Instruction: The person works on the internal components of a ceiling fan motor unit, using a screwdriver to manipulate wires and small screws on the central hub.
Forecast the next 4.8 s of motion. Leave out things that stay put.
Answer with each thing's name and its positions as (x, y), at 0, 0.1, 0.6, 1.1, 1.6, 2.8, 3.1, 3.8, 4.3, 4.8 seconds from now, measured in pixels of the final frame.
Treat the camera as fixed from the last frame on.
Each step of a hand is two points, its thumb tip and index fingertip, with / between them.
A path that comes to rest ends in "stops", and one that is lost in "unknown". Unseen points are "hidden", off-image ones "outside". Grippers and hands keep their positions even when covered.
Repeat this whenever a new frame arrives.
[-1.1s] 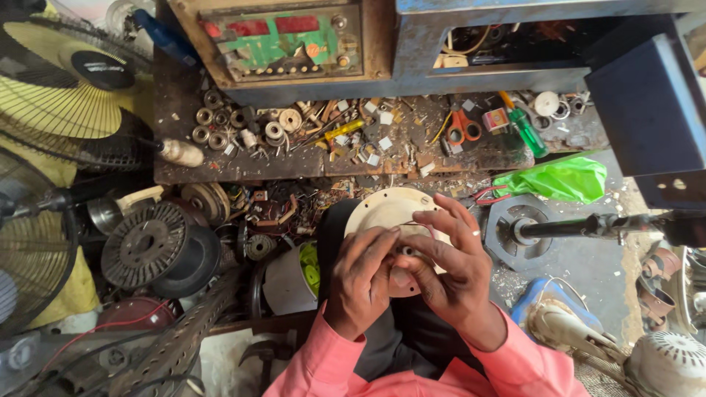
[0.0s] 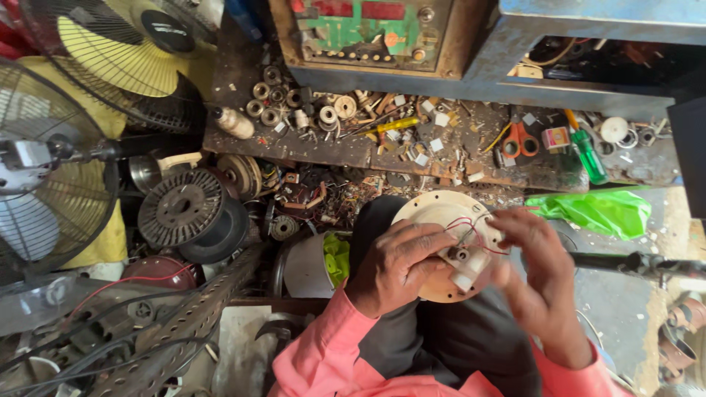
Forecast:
yellow screwdriver: (389, 127) (389, 127) (389, 127) (389, 127) (389, 127) (348, 196) (396, 143) (406, 132) stops
left hand: (442, 262)/(451, 235) (440, 264)/(450, 237) (444, 268)/(454, 240) (446, 265)/(450, 239) (384, 159)/(395, 141) (344, 209)/(342, 193) (386, 153)/(390, 140) (383, 123)/(385, 125) (400, 201)/(406, 198) (436, 278)/(428, 268)
right hand: (475, 268)/(490, 220) (476, 243)/(480, 214) (501, 234)/(510, 210) (440, 279)/(474, 238) (434, 277)/(474, 243) (436, 272)/(475, 242) (436, 274)/(477, 243) (439, 277)/(480, 244) (436, 273)/(472, 236) (434, 299)/(466, 254)

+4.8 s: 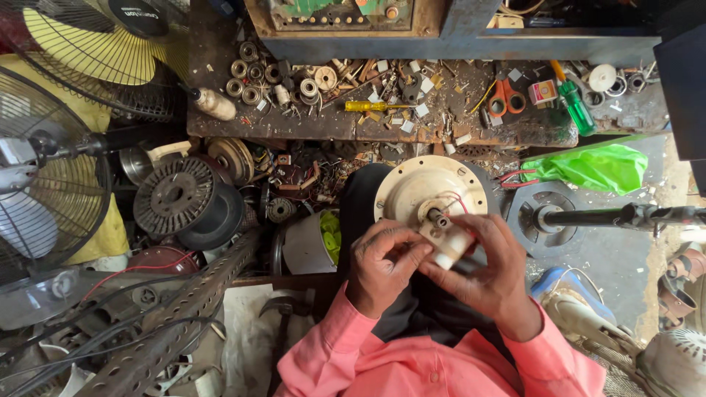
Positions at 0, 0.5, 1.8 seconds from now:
white capacitor with metal bracket: (450, 245) (461, 270) (480, 272)
left hand: (427, 247)/(418, 238) (438, 261)/(430, 255) (461, 267)/(458, 261)
right hand: (425, 267)/(456, 220) (433, 284)/(451, 256) (466, 276)/(468, 268)

